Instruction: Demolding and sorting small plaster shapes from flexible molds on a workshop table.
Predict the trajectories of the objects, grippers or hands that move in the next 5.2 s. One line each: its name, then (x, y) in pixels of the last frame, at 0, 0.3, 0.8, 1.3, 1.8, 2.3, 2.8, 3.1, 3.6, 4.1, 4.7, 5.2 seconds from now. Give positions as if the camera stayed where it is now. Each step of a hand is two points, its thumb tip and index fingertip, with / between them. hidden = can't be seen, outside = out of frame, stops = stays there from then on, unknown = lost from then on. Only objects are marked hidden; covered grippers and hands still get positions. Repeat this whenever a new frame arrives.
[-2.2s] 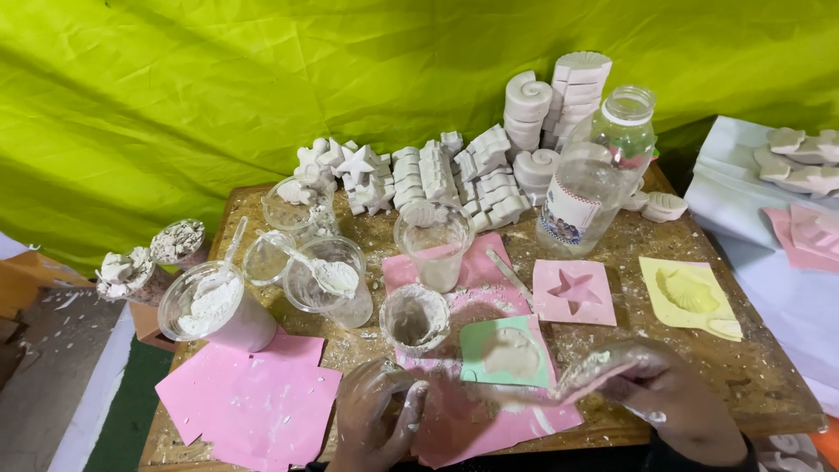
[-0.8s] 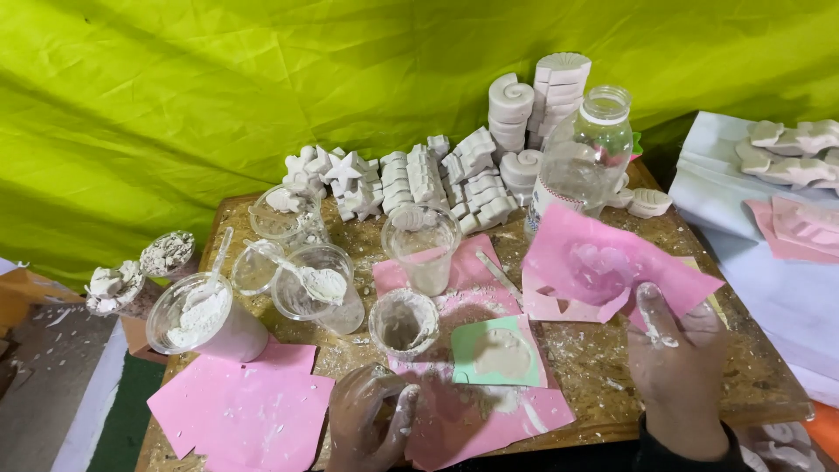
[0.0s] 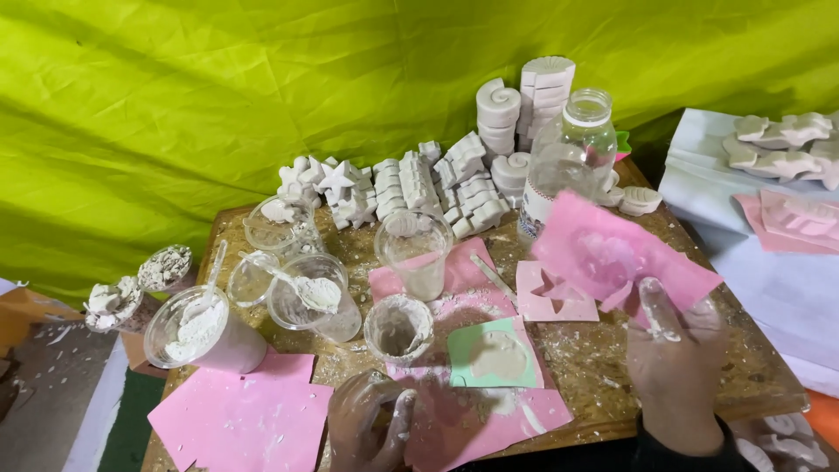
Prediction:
pink paper sheet with faint damp patch: (616, 258) (571, 365) (585, 278) (592, 281) (547, 367) (556, 405) (563, 316) (569, 415) (558, 374) (586, 270) (570, 425) (573, 375)
right hand: (649, 283)/(640, 279) (600, 337)/(590, 322) (622, 293)/(623, 272) (615, 302)/(603, 290) (573, 385)/(567, 360) (601, 379)/(581, 343) (617, 302)/(601, 289) (598, 409)/(575, 391) (614, 362)/(612, 340) (636, 290)/(636, 264) (599, 421)/(600, 400) (650, 361)/(601, 349)

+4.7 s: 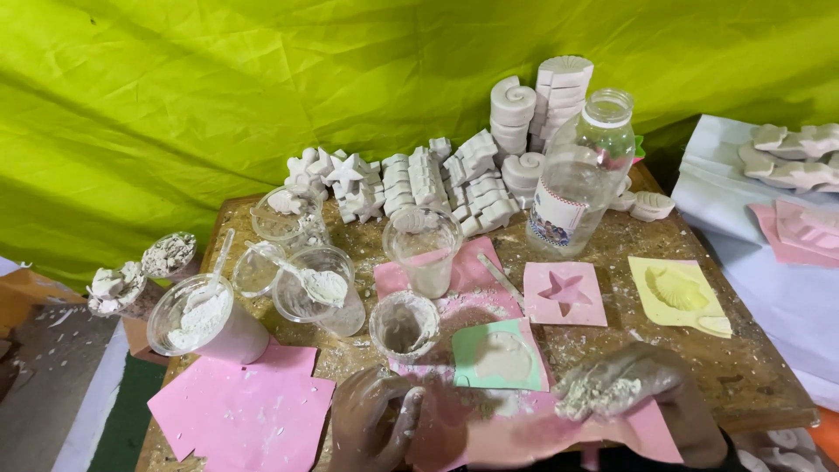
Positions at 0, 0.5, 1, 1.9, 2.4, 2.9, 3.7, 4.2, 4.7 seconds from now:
pink paper sheet with faint damp patch: (577, 430) (582, 380) (577, 296) (574, 336) (566, 365) (584, 318) (585, 356) (609, 294) (623, 270)
right hand: (606, 428)/(608, 406) (661, 369)/(612, 354) (626, 299)/(624, 300) (589, 340)/(569, 330) (598, 333)/(583, 333) (624, 305)/(612, 294) (621, 322)/(599, 326) (641, 289)/(622, 294) (655, 292)/(649, 299)

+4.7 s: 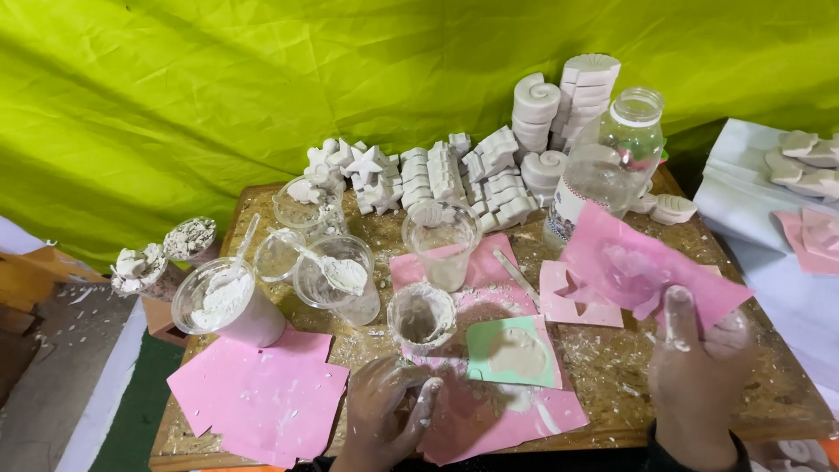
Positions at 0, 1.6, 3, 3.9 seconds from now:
pink paper sheet with faint damp patch: (642, 269) (617, 312) (546, 288) (496, 328)
right hand: (674, 291)/(668, 298) (686, 312)/(665, 341) (633, 298)/(624, 296) (490, 405)/(497, 338)

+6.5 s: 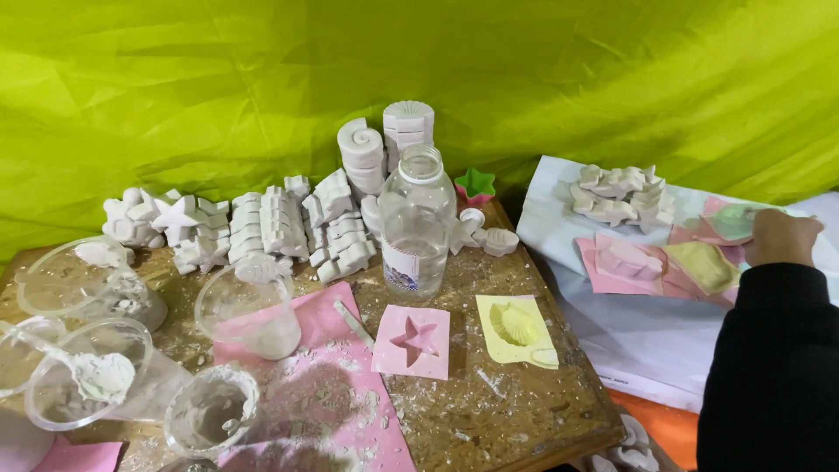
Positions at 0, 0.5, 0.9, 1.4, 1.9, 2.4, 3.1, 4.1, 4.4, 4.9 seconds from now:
pink paper sheet with faint damp patch: (718, 226) (737, 224) (737, 224) (737, 224) hidden hidden hidden hidden hidden hidden
green mold filled with plaster: (737, 222) (749, 242) (749, 242) (749, 242) hidden hidden hidden hidden hidden hidden
pink fish mold: (628, 258) (628, 258) (628, 258) (610, 267) (526, 302) (378, 363) (388, 445) (369, 439) (374, 447) (359, 441)
pink paper sheet with dark wet stain: (621, 277) (621, 277) (621, 277) (608, 277) (697, 264) (421, 411) (305, 458) outside stops

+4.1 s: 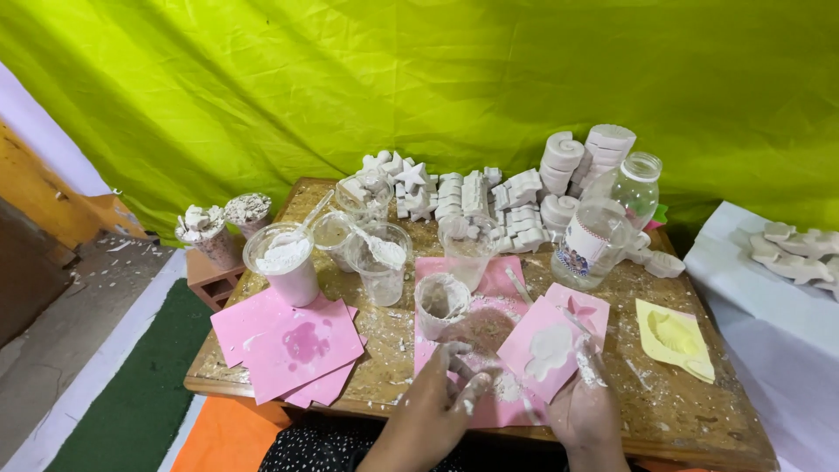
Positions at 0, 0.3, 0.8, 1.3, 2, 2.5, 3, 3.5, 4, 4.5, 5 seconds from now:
pink fish mold: (545, 349) (550, 353) (529, 353) (518, 361) (518, 363) (519, 364) (520, 363) (520, 362) (518, 362) (521, 349) (510, 355)
white plaster fish: (548, 350) (552, 354) (531, 355) (522, 364) (522, 367) (524, 367) (526, 363) (529, 363) (529, 360) (526, 350) (494, 367)
left hand: (479, 396)/(479, 363) (523, 368)/(533, 341) (510, 363)/(510, 372) (497, 355)/(512, 353) (497, 357)/(496, 370) (496, 356)/(494, 370) (496, 354)/(498, 369) (497, 358)/(505, 359) (495, 360)/(501, 350) (496, 354)/(498, 347) (467, 335)/(521, 350)
right hand: (587, 338)/(565, 310) (588, 345)/(578, 321) (560, 349)/(562, 352) (555, 354)/(555, 342) (554, 353)/(554, 351) (552, 355)/(559, 362) (553, 350)/(557, 355) (555, 349)/(556, 344) (554, 348)/(538, 338) (573, 339)/(553, 335) (538, 391)/(543, 368)

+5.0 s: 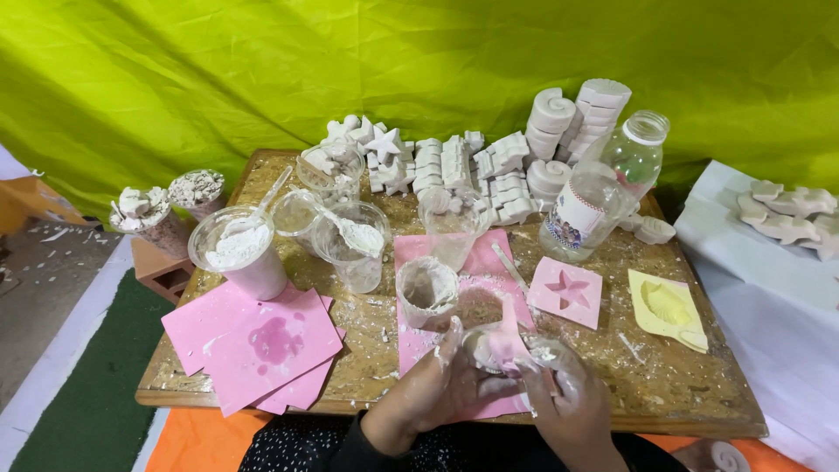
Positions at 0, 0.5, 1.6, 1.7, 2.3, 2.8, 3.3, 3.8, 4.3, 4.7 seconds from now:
pink fish mold: (505, 341) (525, 341) (557, 326) (565, 325) (563, 310) (570, 320) (573, 325) (582, 335) (582, 340) (537, 346)
pink starfish mold: (565, 290) (565, 290) (565, 290) (565, 290) (565, 290) (565, 290) (565, 290) (565, 290) (586, 289) (583, 290)
left hand: (457, 323)/(514, 333) (474, 330)/(517, 344) (462, 317)/(502, 325) (463, 318)/(501, 322) (464, 320)/(500, 328) (464, 321)/(504, 324) (467, 321)/(506, 325) stops
right hand: (532, 372)/(536, 348) (553, 358)/(551, 359) (599, 337)/(587, 340) (612, 330)/(592, 333) (551, 334)/(587, 315) (572, 344)/(573, 310) (568, 350)/(591, 312) (580, 360)/(583, 321) (581, 351)/(590, 325) (565, 384)/(554, 320)

